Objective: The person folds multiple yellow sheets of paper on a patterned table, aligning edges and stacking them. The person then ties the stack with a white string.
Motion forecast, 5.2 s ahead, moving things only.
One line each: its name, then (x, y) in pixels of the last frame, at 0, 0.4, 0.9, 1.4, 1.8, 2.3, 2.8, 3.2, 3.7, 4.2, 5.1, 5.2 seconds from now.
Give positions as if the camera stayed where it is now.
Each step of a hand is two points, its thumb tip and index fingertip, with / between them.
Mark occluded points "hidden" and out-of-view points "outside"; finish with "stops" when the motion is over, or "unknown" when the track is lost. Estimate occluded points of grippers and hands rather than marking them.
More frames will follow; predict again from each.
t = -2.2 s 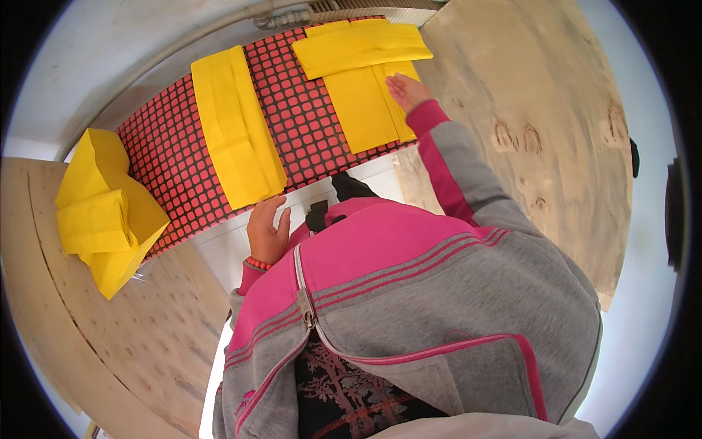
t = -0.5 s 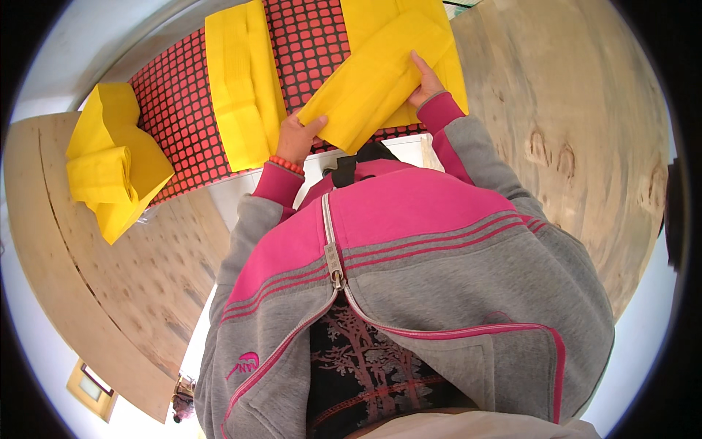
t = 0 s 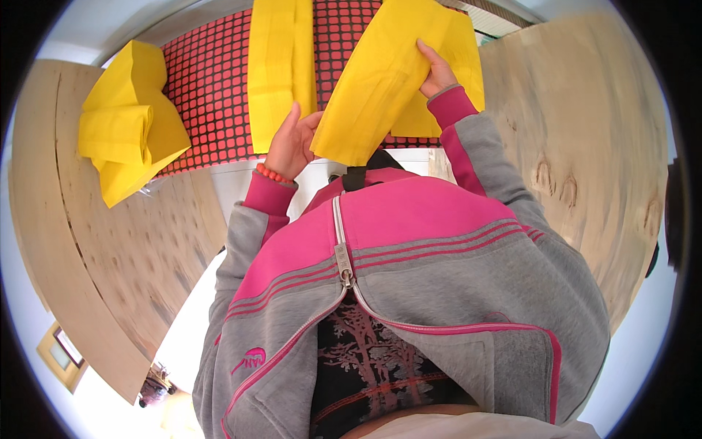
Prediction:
folded yellow paper: (380, 79) (339, 81) (291, 80) (284, 72) (281, 73) (284, 80) (288, 81) (289, 80) (280, 69) (275, 66) hidden hidden
left hand: (306, 108)/(338, 114) (315, 126)/(326, 119) (266, 122)/(277, 114) (263, 111)/(271, 107) (256, 122)/(268, 117) (277, 147)/(289, 141) (280, 146)/(293, 141) (275, 147)/(291, 143) (302, 123)/(282, 100) (311, 120)/(290, 94) (315, 117)/(298, 90) (330, 125)/(319, 101)
right hand: (420, 41)/(409, 37) (366, 34)/(355, 33) (303, 27)/(297, 29) (292, 26)/(287, 27) (295, 30)/(292, 32) (298, 25)/(298, 26) (300, 23)/(298, 24) (300, 24)/(300, 25) (302, 25)/(300, 26) (292, 41)/(291, 21) (437, 125)/(443, 115) (467, 119)/(475, 114)

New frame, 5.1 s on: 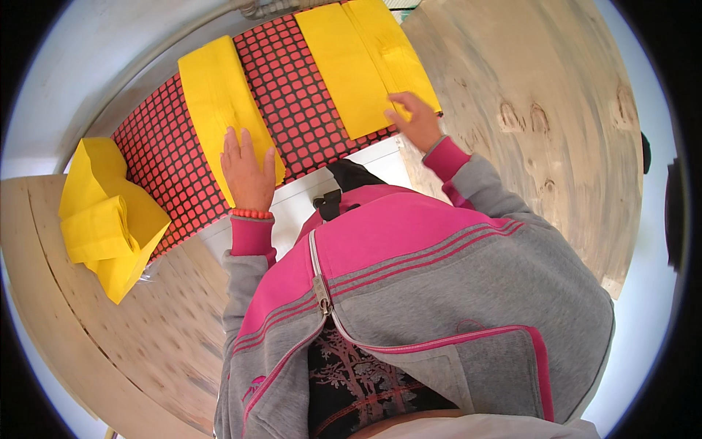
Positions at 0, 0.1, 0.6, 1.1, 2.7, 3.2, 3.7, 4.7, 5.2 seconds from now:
folded yellow paper: (395, 53) (395, 53) (395, 53) (398, 57) (413, 46) (330, 63) (252, 127) (225, 120) (236, 123)
left hand: (273, 151)/(248, 132) (289, 153)/(270, 135) (347, 156)/(338, 149) (345, 145)/(338, 143) (348, 109)/(345, 112) (343, 118)/(340, 110) (271, 181)/(270, 167) (240, 188)/(240, 181) (253, 191)/(260, 185)
right hand: (389, 112)/(391, 100) (415, 94)/(420, 87) (420, 73)/(422, 73) (405, 59)/(408, 60) (410, 31)/(400, 29) (329, 45)/(321, 41) (249, 64)/(242, 65) (224, 69)/(220, 70) (228, 63)/(225, 62)

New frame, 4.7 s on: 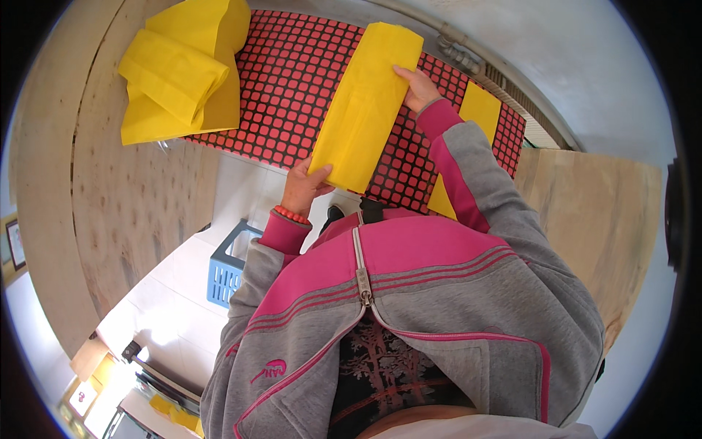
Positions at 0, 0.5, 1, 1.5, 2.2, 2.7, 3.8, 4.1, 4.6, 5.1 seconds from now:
folded yellow paper: (477, 115) (477, 115) (477, 115) (477, 115) (477, 115) (477, 115) (445, 143) (449, 144) (438, 152) (392, 114)
left hand: (328, 166)/(329, 158) (336, 178)/(342, 177) (318, 172)/(326, 177) (348, 166)/(342, 148) (372, 155)/(367, 122) (369, 153)/(366, 119) (412, 182)/(412, 182) (418, 177)/(419, 176) (411, 194)/(413, 194) (358, 183)/(360, 175)
right hand: (395, 66)/(389, 61) (400, 64)/(396, 59) (395, 64)/(393, 58) (393, 66)/(391, 63) (367, 85)/(373, 66) (473, 140)/(484, 135) (450, 162)/(452, 171) (464, 165)/(459, 173) (461, 133)/(451, 133) (420, 90)/(410, 82)

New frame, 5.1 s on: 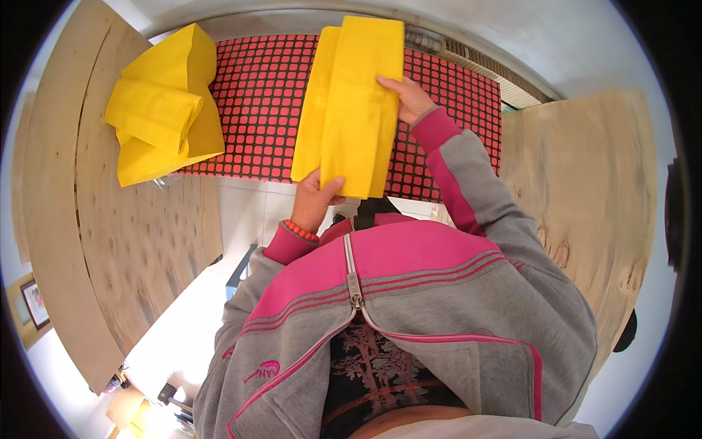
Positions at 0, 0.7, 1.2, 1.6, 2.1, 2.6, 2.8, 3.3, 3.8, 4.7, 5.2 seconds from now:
folded yellow paper: (361, 106) (334, 104) (338, 112) (334, 117) (335, 118) (336, 110) hidden hidden hidden hidden hidden
left hand: (341, 177)/(343, 170) (312, 165)/(315, 161) (325, 171)/(326, 170) (307, 176)/(312, 181) (300, 179)/(306, 183) (316, 130)/(299, 109) (341, 130)/(326, 98) (324, 127)/(309, 106) (211, 223)/(215, 221) (170, 210)/(172, 210) (165, 184)/(162, 185)
right hand: (381, 77)/(371, 73) (356, 74)/(349, 74) (365, 75)/(362, 76) (363, 75)/(362, 75) (361, 76)/(363, 75) (375, 78)/(385, 77) (365, 92)/(373, 71) (376, 95)/(380, 80) (411, 123)/(407, 130) (419, 125)/(417, 131) (441, 197)/(441, 204)

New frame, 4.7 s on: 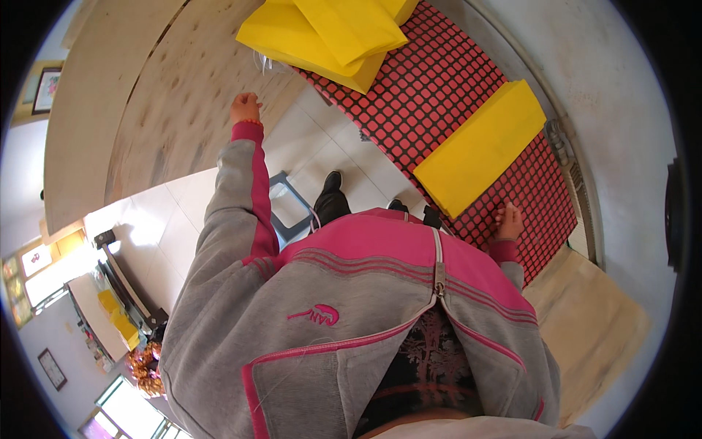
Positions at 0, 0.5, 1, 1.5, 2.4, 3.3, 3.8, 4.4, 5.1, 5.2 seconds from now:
white string: hidden (263, 61) (266, 71) (275, 90) (307, 149) (448, 262) (491, 284) (509, 243) (498, 152) (498, 148)
left hand: (253, 94)/(254, 95) (263, 67)/(258, 65) (259, 67)/(261, 68) (236, 100)/(241, 103) (282, 126)/(280, 134) (462, 280)/(477, 278) (486, 279)/(492, 277) (508, 230)/(508, 234) (465, 104)/(463, 112) (469, 99)/(466, 108)
right hand: (512, 205)/(506, 207) (479, 266)/(475, 270) (457, 279)/(452, 284) (417, 251)/(416, 258) (317, 161)/(315, 169) (469, 303)/(466, 301) (491, 297)/(487, 296) (529, 260)/(520, 244) (535, 194)/(530, 187) (531, 189)/(527, 183)

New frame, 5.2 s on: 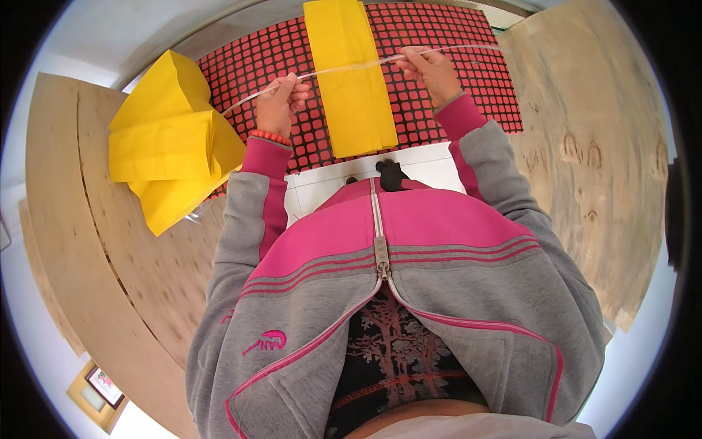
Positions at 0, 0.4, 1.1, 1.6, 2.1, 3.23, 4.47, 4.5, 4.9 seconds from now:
stack of folded yellow paper: (350, 76) (350, 76) (350, 76) (350, 76) (350, 76) (351, 77) (385, 31) (376, 36) (354, 72)
white string: (351, 67) (351, 58) (346, 59) (347, 63) (347, 70) (347, 75) outside outside (358, 59)
left hand: (290, 76)/(298, 82) (296, 68)/(303, 75) (282, 77)/(290, 75) (288, 81)/(294, 74) (304, 81)/(309, 82) (314, 70)/(320, 72) (298, 3)/(314, 10) (303, 10)/(315, 20) (329, 70)/(336, 80)
right hand: (409, 51)/(403, 51) (407, 50)/(400, 50) (403, 50)/(392, 50) (401, 54)/(394, 53) (384, 63)/(383, 66) (372, 67)/(377, 67) (371, 1)/outside (370, 6)/(366, 3) (373, 50)/(374, 51)

